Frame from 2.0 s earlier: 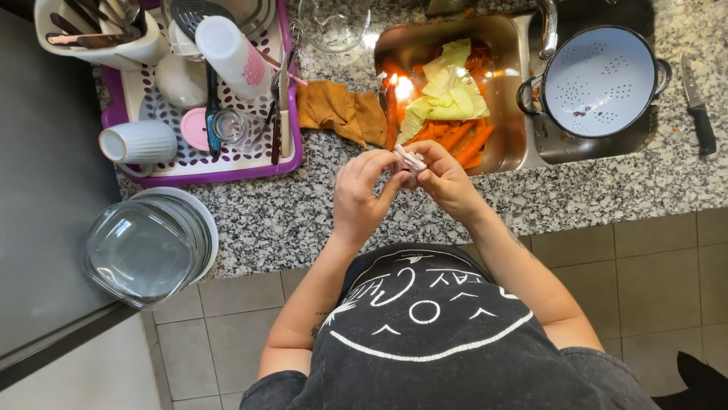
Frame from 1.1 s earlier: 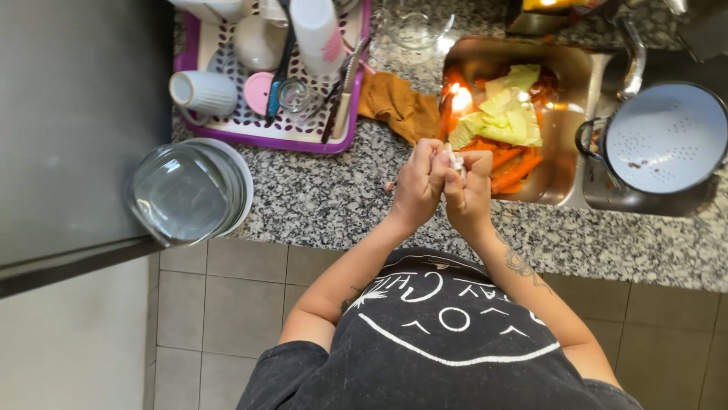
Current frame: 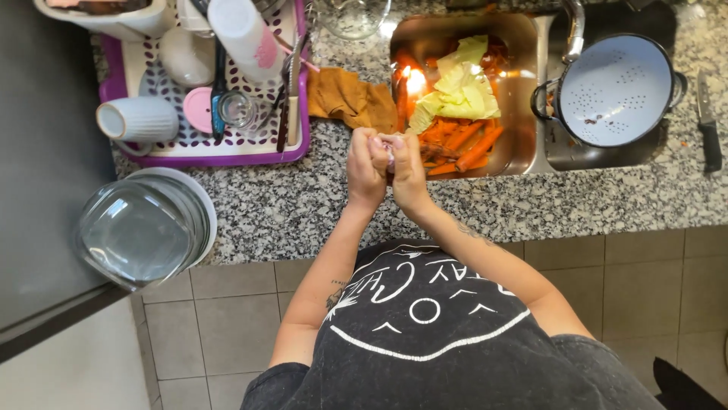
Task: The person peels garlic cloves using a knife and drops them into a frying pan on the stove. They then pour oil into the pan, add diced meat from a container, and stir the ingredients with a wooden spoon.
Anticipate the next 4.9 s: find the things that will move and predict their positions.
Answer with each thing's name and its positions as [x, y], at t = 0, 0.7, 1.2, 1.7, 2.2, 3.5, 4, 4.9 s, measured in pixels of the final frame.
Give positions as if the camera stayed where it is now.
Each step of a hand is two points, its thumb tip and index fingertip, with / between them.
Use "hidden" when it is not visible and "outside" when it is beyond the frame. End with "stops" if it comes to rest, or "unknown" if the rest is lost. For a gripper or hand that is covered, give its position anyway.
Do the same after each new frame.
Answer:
garlic bulb: [388, 149] [374, 150] [367, 151] [360, 151] [354, 152] stops
serrated knife with cream handle: [293, 96] [293, 96] [293, 96] [290, 88] [461, 176] [668, 108] [651, 176] [641, 187]
garlic clove: hidden hidden hidden hidden hidden hidden [661, 176] [708, 203]
left hand: [381, 144]/[384, 143] [322, 166]/[330, 161] [340, 182]/[336, 182] [310, 184]/[311, 186] [381, 172]/[389, 167] [567, 168]/[562, 159] [666, 181]/[671, 165] [704, 207]/[714, 195]
right hand: [400, 136]/[390, 137] [363, 163]/[367, 142] [286, 125]/[286, 125] [283, 122]/[284, 123] [494, 189]/[486, 186] [661, 106]/[660, 120] [695, 181]/[665, 176] [672, 210]/[648, 199]

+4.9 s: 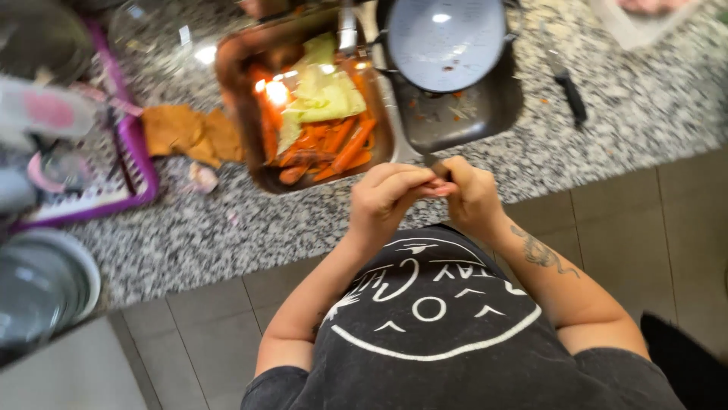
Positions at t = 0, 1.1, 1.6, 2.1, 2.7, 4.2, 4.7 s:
serrated knife with cream handle: [437, 167] [425, 157] [438, 147] [437, 143] [431, 156] [426, 163] [426, 153]
garlic clove: [436, 183] [416, 166] [432, 156] [428, 157] [410, 148] [424, 169] [422, 155]
left hand: [435, 188]/[436, 175] [420, 172]/[414, 155] [435, 161]/[427, 146] [433, 163]/[433, 143] [423, 156]/[414, 127] [438, 173]/[426, 164] [425, 154]/[419, 145]
right hand: [441, 190]/[440, 179] [430, 168]/[429, 173] [441, 160]/[442, 165] [438, 152]/[442, 164] [435, 164]/[444, 173] [432, 172]/[435, 180] [431, 161]/[437, 172]

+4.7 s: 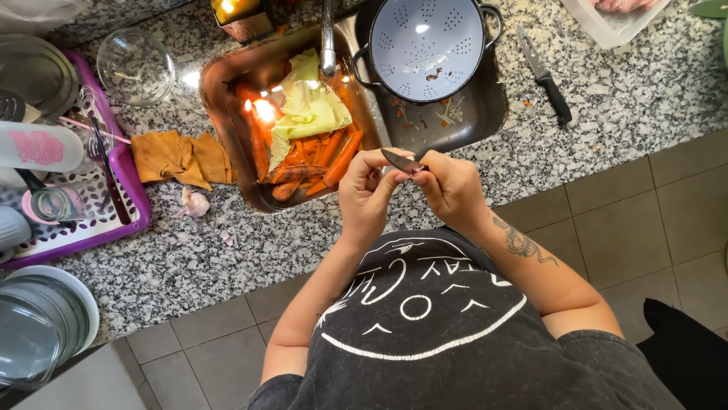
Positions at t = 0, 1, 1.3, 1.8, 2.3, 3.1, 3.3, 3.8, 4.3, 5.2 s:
serrated knife with cream handle: [412, 166] [452, 118] [411, 157] [412, 162] [439, 131] [406, 164] [404, 168] [457, 120] [444, 175] [414, 163]
garlic clove: [407, 170] [377, 162] [397, 171] [380, 172] [374, 156] [390, 170] [389, 160] hidden hidden [391, 214]
left hand: [409, 169]/[404, 159] [376, 169]/[383, 148] [396, 185]/[397, 163] [405, 181]/[395, 159] [375, 155]/[392, 147] [377, 170]/[402, 160] [374, 162]/[400, 154] [396, 167]/[393, 162] [400, 203]/[400, 198] [391, 170]/[398, 159]
right hand: [417, 174]/[424, 183] [434, 136]/[457, 138] [400, 179]/[419, 170] [410, 169]/[423, 177] [439, 130]/[437, 142] [400, 173]/[416, 176] [401, 173]/[414, 181] [453, 134]/[457, 123] [438, 186]/[441, 187] [399, 181]/[420, 178]

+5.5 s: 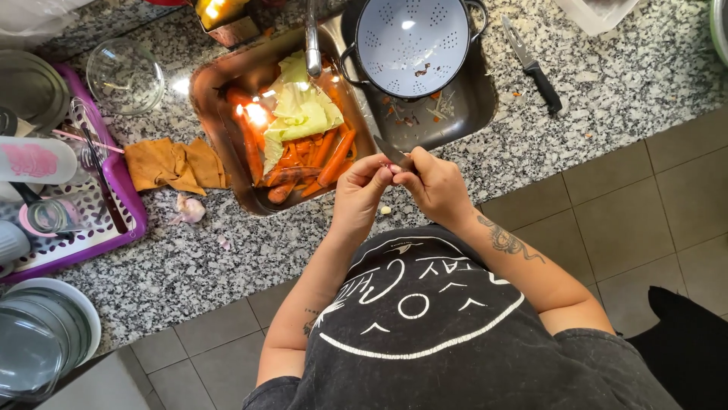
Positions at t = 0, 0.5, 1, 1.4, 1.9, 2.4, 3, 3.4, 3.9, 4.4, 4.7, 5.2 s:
serrated knife with cream handle: [402, 159] [403, 165] [404, 159] [407, 155] [411, 150] [425, 118] [402, 153] [402, 155] [408, 153] [429, 126] [421, 148] [404, 150]
garlic clove: [386, 210] [386, 210] [386, 210] [386, 210] [386, 210] [386, 210] [386, 210] [386, 210] [386, 210] [386, 210] [364, 215] [336, 221]
garlic clove: [394, 169] [396, 179] [398, 173] [400, 169] [389, 154] [372, 142] [392, 161] [392, 165] [390, 165] hidden hidden hidden
left hand: [389, 169]/[392, 154] [398, 175]/[398, 169] [400, 171]/[398, 165] [404, 172]/[395, 162] [393, 159]/[386, 144] [374, 147]/[372, 128] [399, 167]/[390, 154] [399, 168]/[387, 157] [413, 174]/[395, 157] [344, 164]/[353, 160] [390, 220]/[383, 200] [335, 219]/[337, 221]
right hand: [393, 179]/[412, 178] [396, 184]/[413, 179] [404, 179]/[413, 174] [411, 168]/[414, 170] [413, 160]/[417, 166] [420, 129]/[433, 135] [398, 166]/[413, 168] [401, 164]/[420, 175] [410, 151]/[412, 173] [418, 133]/[428, 138] [412, 155]/[413, 159] [397, 138]/[397, 147]

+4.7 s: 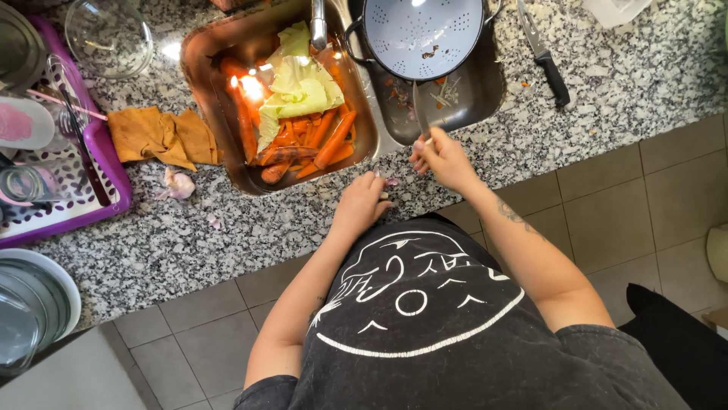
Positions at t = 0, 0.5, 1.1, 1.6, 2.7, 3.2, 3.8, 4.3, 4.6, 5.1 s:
serrated knife with cream handle: [427, 134] [409, 135] [431, 126] [492, 141] [592, 182] outside outside outside outside outside
garlic clove: [364, 200] [334, 206] [337, 171] hidden hidden outside outside outside outside outside
left hand: [389, 207]/[383, 187] [333, 203]/[335, 206] [331, 164]/[344, 164] [359, 129]/[353, 126] [407, 116]/[392, 116] outside outside outside outside outside
right hand: [417, 141]/[417, 146] [403, 123]/[402, 132] [428, 132]/[425, 142] [488, 148]/[481, 159] [591, 189]/[579, 194] outside outside outside outside outside

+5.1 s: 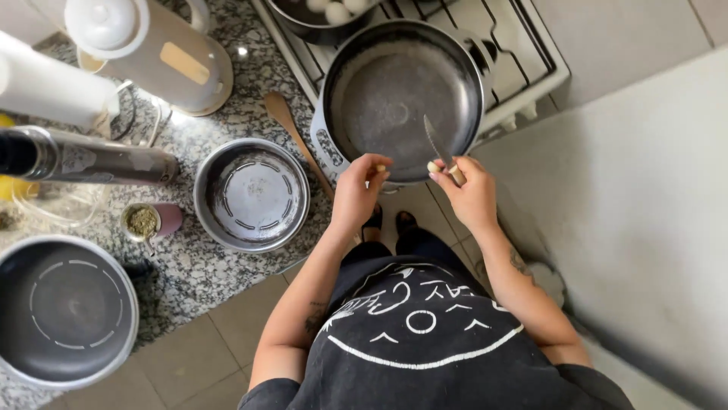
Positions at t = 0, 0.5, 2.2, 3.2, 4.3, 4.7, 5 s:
serrated knife with cream handle: [448, 162] [391, 137] outside outside outside outside outside
left hand: [387, 172]/[389, 160] [324, 226]/[309, 211] unknown
right hand: [430, 174]/[441, 168] [382, 162]/[381, 150] outside outside outside outside outside

